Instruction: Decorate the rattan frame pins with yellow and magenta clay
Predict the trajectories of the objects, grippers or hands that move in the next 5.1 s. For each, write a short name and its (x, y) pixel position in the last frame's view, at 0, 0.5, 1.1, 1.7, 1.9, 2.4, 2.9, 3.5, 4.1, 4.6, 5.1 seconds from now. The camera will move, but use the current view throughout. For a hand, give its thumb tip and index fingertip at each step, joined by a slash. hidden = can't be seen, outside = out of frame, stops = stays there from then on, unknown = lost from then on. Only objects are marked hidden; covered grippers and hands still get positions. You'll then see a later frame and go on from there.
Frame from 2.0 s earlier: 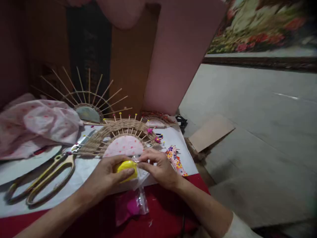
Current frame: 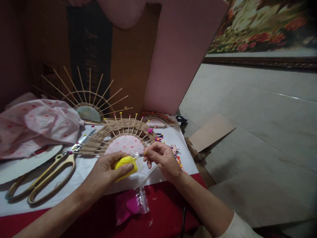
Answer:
right hand: (148, 150)/(147, 154) (152, 146)/(151, 150) (155, 141)/(155, 148) (156, 127)/(157, 128) (154, 127)/(155, 127) (154, 126)/(153, 128) (151, 130)/(150, 131) (153, 126)/(150, 123) (150, 130)/(148, 123) stops

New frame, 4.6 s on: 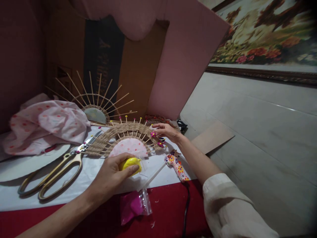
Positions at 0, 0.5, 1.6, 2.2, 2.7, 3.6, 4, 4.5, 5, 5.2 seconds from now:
small plastic bag of yellow clay: (132, 166) (132, 166) (131, 157) (134, 166) (135, 169) (134, 161) (135, 167) (138, 170) (138, 173) (138, 174)
left hand: (139, 165)/(140, 163) (140, 165)/(140, 164) (138, 161)/(135, 155) (141, 169)/(143, 166) (142, 174)/(144, 169) (143, 163)/(141, 161) (140, 161)/(141, 160) (138, 161)/(141, 160) (141, 164)/(140, 164) (142, 165)/(140, 166)
right hand: (154, 132)/(152, 127) (154, 134)/(152, 128) (146, 158)/(141, 155) (142, 163)/(139, 164) (142, 167)/(140, 168) (143, 164)/(143, 165) (147, 161)/(145, 164) (149, 161)/(148, 164) (146, 165)/(147, 166) (145, 165)/(144, 166)

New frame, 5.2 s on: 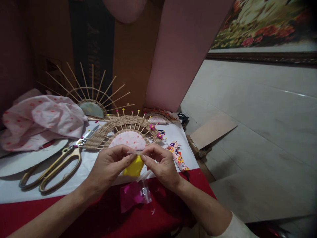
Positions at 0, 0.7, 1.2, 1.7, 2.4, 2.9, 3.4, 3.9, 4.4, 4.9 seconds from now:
small plastic bag of yellow clay: (134, 165) (136, 170) (134, 173) (136, 169) (135, 175) (134, 167) (131, 173) (136, 167) (135, 169) (136, 173)
right hand: (142, 157)/(141, 158) (142, 158)/(143, 161) (140, 160)/(143, 163) (143, 158)/(146, 160) (140, 160)/(145, 166) (143, 156)/(145, 161) (139, 160)/(142, 164) (143, 156)/(146, 160) (141, 158)/(145, 164) (142, 157)/(143, 162)

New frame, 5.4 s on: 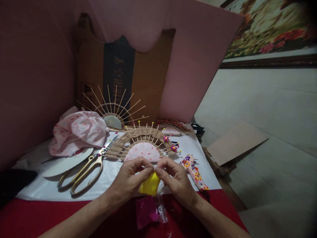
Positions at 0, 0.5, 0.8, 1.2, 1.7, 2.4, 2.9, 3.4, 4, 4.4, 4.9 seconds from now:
small plastic bag of yellow clay: (150, 182) (149, 183) (150, 185) (151, 183) (153, 185) (154, 179) (155, 182) (154, 175) (153, 180) (154, 179) (143, 165)
left hand: (154, 169)/(154, 174) (154, 168)/(152, 173) (155, 170)/(153, 175) (153, 170)/(153, 173) (154, 169)/(154, 174) (151, 165)/(152, 165) (156, 169)/(156, 173) (150, 161)/(152, 164) (152, 165)/(151, 170) (159, 178)/(161, 172) (147, 159)/(147, 154)
right hand: (157, 169)/(159, 174) (159, 167)/(161, 174) (159, 169)/(159, 174) (159, 168)/(160, 173) (157, 171)/(160, 177) (162, 165)/(163, 169) (158, 171)/(161, 172) (164, 163)/(166, 170) (162, 166)/(163, 173) (163, 165)/(163, 169) (173, 158)/(172, 161)

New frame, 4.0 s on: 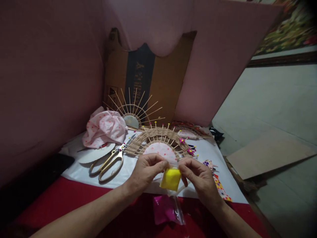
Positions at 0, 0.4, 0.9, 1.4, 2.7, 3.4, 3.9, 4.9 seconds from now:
small plastic bag of yellow clay: (171, 178) (172, 177) (161, 162) (173, 168) (165, 178) (155, 168) (153, 171) (153, 171)
small plastic bag of magenta clay: (166, 210) (166, 210) (166, 210) (166, 210) (166, 210) (166, 210) (166, 210) (174, 203)
left hand: (170, 163)/(169, 168) (177, 176)/(179, 171) (165, 157)/(165, 152) (175, 170)/(173, 160) (174, 168)/(173, 172) (163, 152)/(160, 159) (152, 151)/(152, 154) (172, 204)/(177, 193)
right hand: (181, 165)/(181, 172) (181, 164)/(181, 169) (191, 159)/(190, 162) (172, 173)/(170, 169) (178, 170)/(178, 175) (180, 164)/(177, 171) (181, 164)/(178, 171) (181, 163)/(182, 170)

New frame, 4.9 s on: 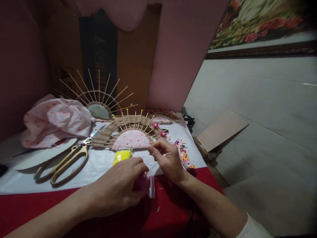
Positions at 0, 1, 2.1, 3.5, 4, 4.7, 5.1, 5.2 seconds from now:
small plastic bag of yellow clay: (122, 157) (122, 157) (131, 155) (132, 161) (142, 150) (135, 149) (132, 151) (138, 154)
small plastic bag of magenta clay: (144, 185) (136, 177) (136, 184) stops
left hand: (142, 187)/(147, 175) (123, 142)/(121, 140) (138, 153)/(136, 145) (143, 157)/(137, 158) (143, 158)/(137, 166) (137, 158)/(132, 170) (139, 162)/(134, 174) (135, 153)/(132, 160)
right hand: (150, 146)/(152, 153) (144, 160)/(148, 164) (145, 150)/(145, 156) (144, 156)/(144, 164) (145, 159)/(145, 163) (150, 157)/(147, 158) (145, 158)/(135, 150) (146, 155)/(137, 151)

